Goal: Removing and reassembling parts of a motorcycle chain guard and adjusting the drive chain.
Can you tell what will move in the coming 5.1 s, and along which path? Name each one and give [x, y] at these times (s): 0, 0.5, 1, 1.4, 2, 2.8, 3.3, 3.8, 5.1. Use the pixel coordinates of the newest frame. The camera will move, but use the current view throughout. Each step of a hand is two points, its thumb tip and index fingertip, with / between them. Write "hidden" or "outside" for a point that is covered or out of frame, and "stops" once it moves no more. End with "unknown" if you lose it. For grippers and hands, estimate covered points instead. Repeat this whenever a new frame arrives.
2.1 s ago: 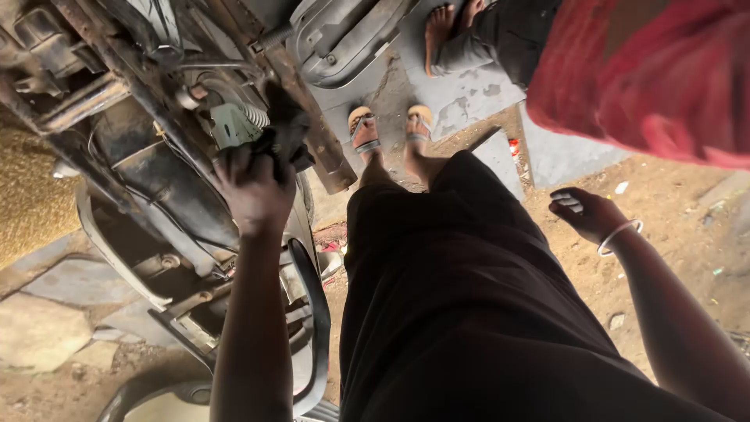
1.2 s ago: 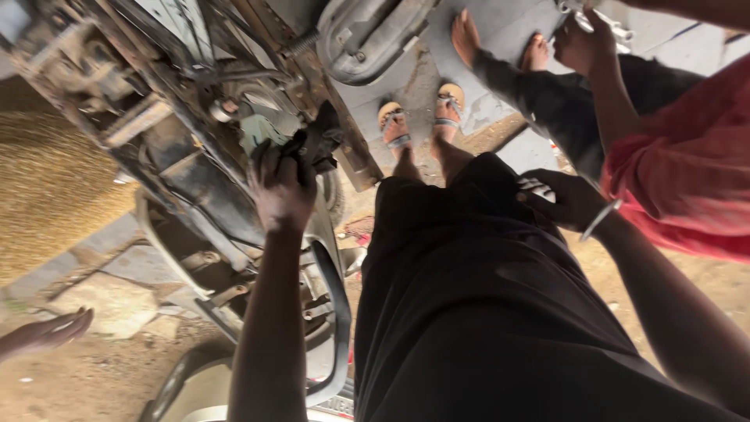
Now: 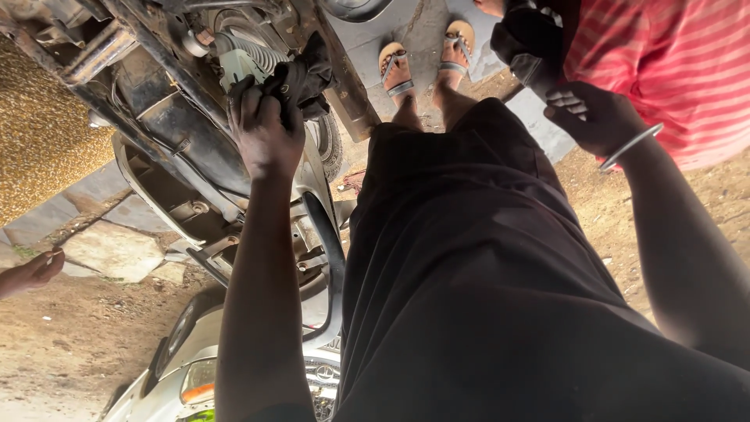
grey U-shaped chain guard: [355, 8] [355, 8] [355, 8] [355, 8] [355, 8] [379, 56] [467, 127] [562, 71] [669, 80]
black rag: [302, 82] [317, 109] [363, 196] [388, 216] [356, 278] [358, 151] [399, 217] [505, 165] [614, 154]
steel T-handle socket wrench: hidden hidden hidden hidden [683, 203] [605, 243] [562, 236] [528, 230] [627, 172]
left hand: [291, 103]/[277, 109] [301, 133]/[290, 126] [348, 217]/[338, 211] [374, 241]/[363, 240] [373, 239]/[368, 223] [408, 156]/[401, 156] [414, 189]/[402, 181] [502, 145]/[503, 133] [613, 106]/[614, 105]
right hand: [548, 116]/[556, 98] [566, 141]/[566, 117] [578, 167]/[596, 126] [616, 166]/[638, 141] [696, 253]/[739, 223] [618, 294]/[618, 296] [564, 254]/[565, 251] [532, 261]/[524, 256] [610, 218]/[601, 213]

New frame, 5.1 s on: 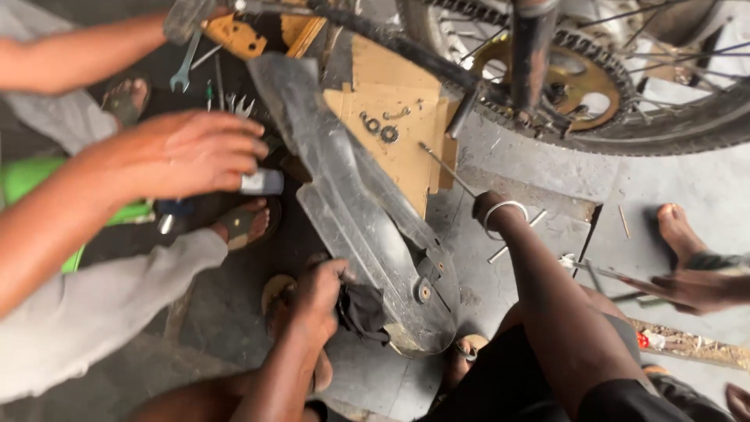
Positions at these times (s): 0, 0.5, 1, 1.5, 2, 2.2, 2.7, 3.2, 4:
grey U-shaped chain guard: [366, 217] [352, 222] [385, 227] [423, 171] [427, 161] [449, 152] [466, 159] [455, 172] [446, 149]
black rag: [363, 309] [384, 296] [390, 266] [426, 244] [387, 172] [396, 169] [178, 175] [379, 314] [379, 314]
steel T-handle socket wrench: [459, 182] [493, 204] [478, 230] stops
left hand: [348, 271]/[346, 273] [350, 263]/[349, 270] [345, 257]/[340, 267] [398, 228]/[401, 227] [359, 149]/[353, 134] [367, 143]/[361, 132] [98, 180]/[118, 176] [370, 278]/[368, 263] [341, 74]/[338, 68]
right hand: [482, 216]/[477, 215] [489, 233]/[493, 233] [483, 193]/[489, 198] [509, 210]/[530, 196] [504, 209]/[535, 199] [500, 196]/[535, 189] [522, 180]/[554, 183] [532, 226]/[565, 227] [578, 244]/[614, 219]

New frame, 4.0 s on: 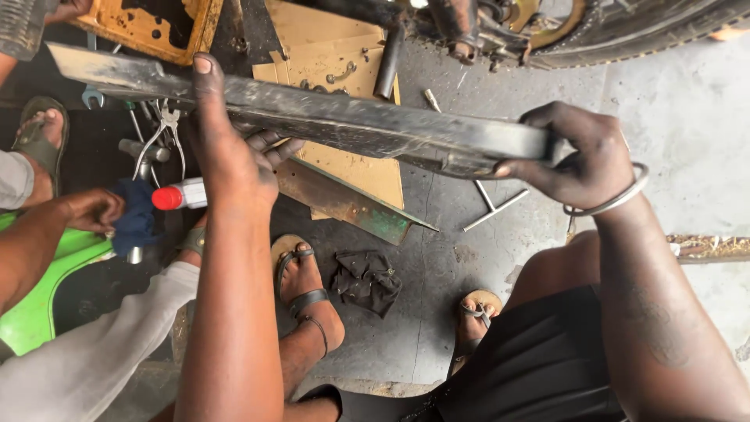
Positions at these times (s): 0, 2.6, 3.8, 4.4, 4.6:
grey U-shaped chain guard: [334, 120] [458, 40] [558, 43] [588, 35] [582, 44]
left hand: [196, 78]/[221, 70] [298, 98]/[279, 89] [570, 125]/[572, 90] [584, 103]/[564, 96] [565, 105]/[548, 100]
right hand: [505, 171]/[531, 137] [629, 66]/outside [642, 140]/[702, 64] [682, 99]/[715, 81] [699, 97]/[720, 92]

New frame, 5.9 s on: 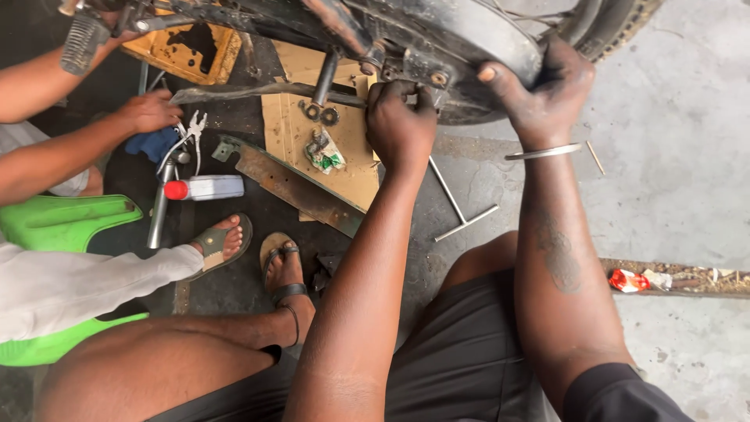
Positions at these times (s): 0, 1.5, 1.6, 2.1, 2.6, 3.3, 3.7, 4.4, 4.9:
grey U-shaped chain guard: [404, 45] [420, 41] [421, 44] [420, 43] [422, 49] [419, 47] [425, 47] [434, 52] [590, 157]
left hand: [427, 91]/[416, 94] [432, 88]/[423, 86] [431, 84]/[425, 85] [427, 84]/[422, 86] [424, 85]/[419, 89] [428, 90]/[412, 84] [421, 81]/[414, 87] [388, 101]/[393, 101] [209, 176]/[214, 173]
right hand: [486, 71]/[524, 65] [496, 69]/[531, 73] [494, 72]/[526, 69] [491, 75]/[524, 70] [490, 77]/[520, 75] [490, 81]/[525, 79] [491, 80]/[526, 70] [512, 73]/[541, 79] outside/[735, 248]

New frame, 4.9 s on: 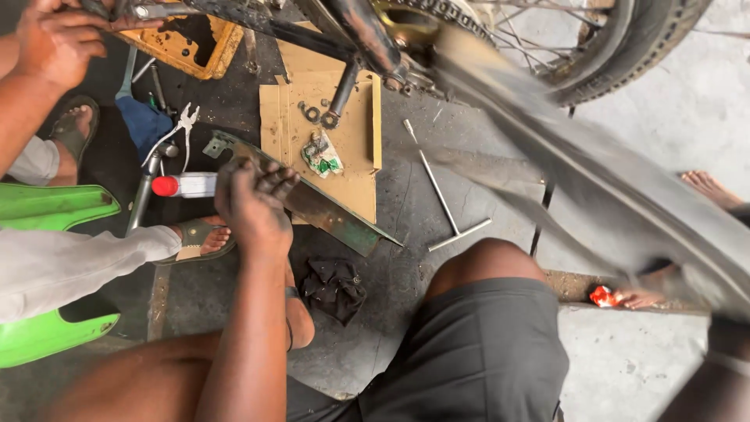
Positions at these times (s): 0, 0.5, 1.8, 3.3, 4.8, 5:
grey U-shaped chain guard: [592, 182] [496, 212] [440, 176] stops
crumpled white and green grease packet: [321, 156] [321, 156] [345, 208] [338, 132] stops
left hand: [246, 165]/[251, 163] [305, 163]/[300, 168] [332, 190]/[339, 180] [332, 135]/[338, 126] [341, 164]/[378, 139] [346, 141]/[376, 121]
right hand: [746, 294]/[723, 276] [572, 294]/[588, 285] [331, 197]/[342, 146] [468, 328]/[494, 318] [346, 219]/[383, 165] [366, 185]/[396, 126]

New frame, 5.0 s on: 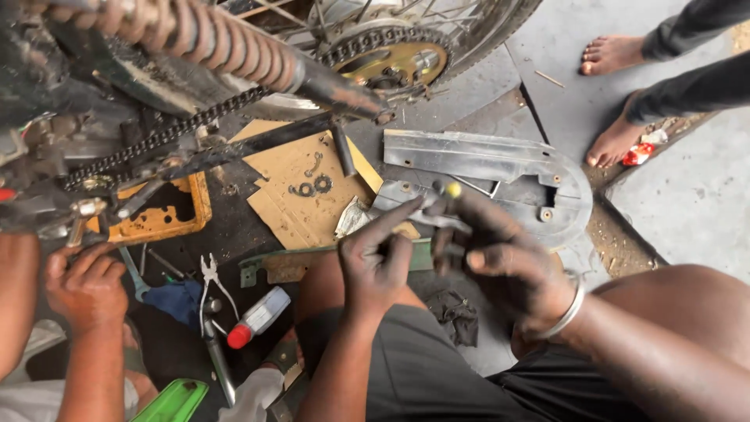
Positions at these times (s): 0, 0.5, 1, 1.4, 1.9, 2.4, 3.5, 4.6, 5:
left hand: [404, 232]/[415, 197] [438, 226]/[434, 220] [464, 224]/[458, 217] [469, 219]/[465, 212] [470, 222]/[465, 212] [469, 223]/[464, 213] [94, 291]/[96, 299] [68, 271]/[75, 271] [73, 264]/[77, 264]
right hand: [479, 257]/[441, 189] [449, 66]/[406, 21] [470, 90]/[436, 40] [512, 104]/[495, 38] [486, 97]/[480, 30] [473, 94]/[469, 27] [424, 205]/[420, 172] [325, 191]/[306, 143] [300, 195]/[284, 145]

